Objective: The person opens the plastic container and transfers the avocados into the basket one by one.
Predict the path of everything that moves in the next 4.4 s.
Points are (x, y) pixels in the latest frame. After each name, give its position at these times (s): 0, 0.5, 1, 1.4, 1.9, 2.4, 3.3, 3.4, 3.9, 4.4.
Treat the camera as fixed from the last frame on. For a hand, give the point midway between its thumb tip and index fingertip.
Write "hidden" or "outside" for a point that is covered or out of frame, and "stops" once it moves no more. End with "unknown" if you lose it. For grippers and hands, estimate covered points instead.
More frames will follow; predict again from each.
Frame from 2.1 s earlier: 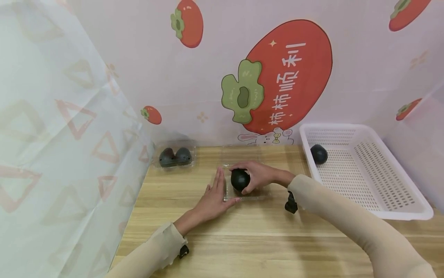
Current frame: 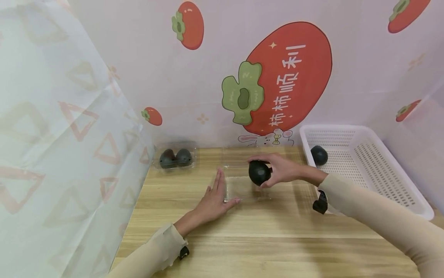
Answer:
dark avocado: (259, 173) (267, 170) (277, 166) (285, 164) (292, 160) (298, 157) (311, 152) (313, 152) (318, 149) (325, 148)
right hand: (253, 176) (261, 173) (272, 169) (279, 166) (287, 163) (292, 160) (306, 154) (307, 154) (314, 151) (321, 149)

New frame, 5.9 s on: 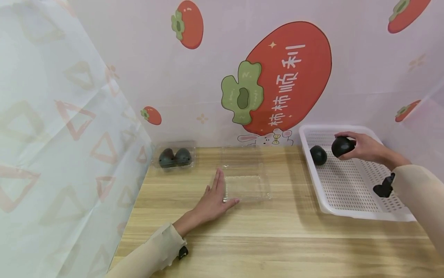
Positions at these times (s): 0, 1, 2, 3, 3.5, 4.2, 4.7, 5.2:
dark avocado: (343, 148) (344, 153) (343, 157) stops
right hand: (338, 148) (342, 154) (343, 158) (339, 160) (342, 155) (340, 146) (321, 140) (297, 150)

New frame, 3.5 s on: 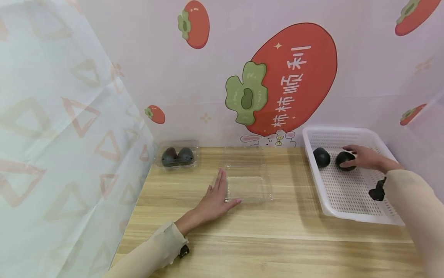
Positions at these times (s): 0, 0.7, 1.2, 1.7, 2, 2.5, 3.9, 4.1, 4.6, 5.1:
right hand: (345, 157) (343, 149) (325, 142) (301, 151) (287, 161) (274, 176) (273, 171) (271, 169) (269, 170) (278, 174)

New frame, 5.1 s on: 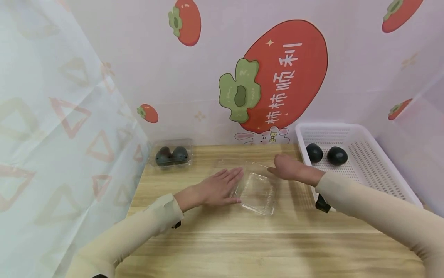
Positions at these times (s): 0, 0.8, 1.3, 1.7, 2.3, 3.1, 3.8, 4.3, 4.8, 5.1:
open clear plastic clamshell container: (241, 185) (240, 187) (235, 188) (227, 190) (211, 192) (189, 195) (175, 195) (170, 197) stops
left hand: (243, 187) (242, 186) (237, 189) (228, 190) (210, 194) (184, 196) (171, 195) (167, 196) (168, 193) (162, 166)
right hand: (272, 170) (277, 179) (267, 176) (257, 175) (240, 178) (215, 179) (200, 176) (195, 173) (195, 169) (195, 160)

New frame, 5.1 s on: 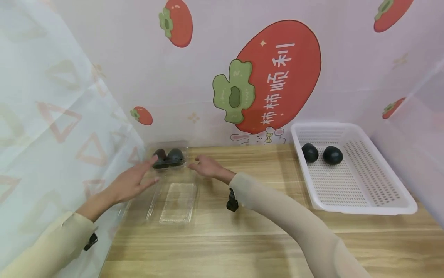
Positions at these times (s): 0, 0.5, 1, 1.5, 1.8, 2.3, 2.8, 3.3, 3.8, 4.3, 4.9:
clear plastic container with two avocados: (167, 158) (167, 158) (167, 158) (167, 158) (168, 157) (169, 157) (176, 155) (185, 154) (195, 154) (207, 156) (220, 161)
left hand: (157, 169) (145, 150) (141, 147) (147, 151) (144, 149) (154, 153) (161, 154) (172, 154) (180, 152) (192, 155) (207, 161)
right hand: (191, 162) (189, 155) (188, 153) (185, 153) (185, 159) (188, 159) (193, 158) (204, 156) (217, 155) (229, 157) (242, 165)

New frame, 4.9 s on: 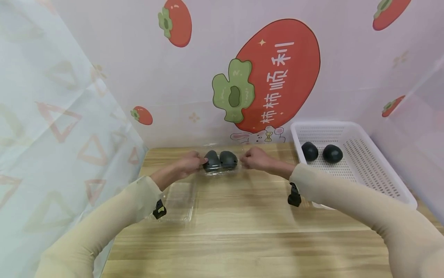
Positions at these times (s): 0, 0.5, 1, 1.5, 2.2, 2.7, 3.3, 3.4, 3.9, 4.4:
clear plastic container with two avocados: (220, 161) (231, 168) (239, 174) (244, 178) stops
left hand: (207, 161) (216, 169) (222, 176) (228, 179) (226, 172) (234, 166) (251, 177) (253, 179) (266, 189) (268, 195)
right hand: (243, 164) (258, 173) (263, 179) (269, 186) (270, 186) (276, 187) (273, 198) stops

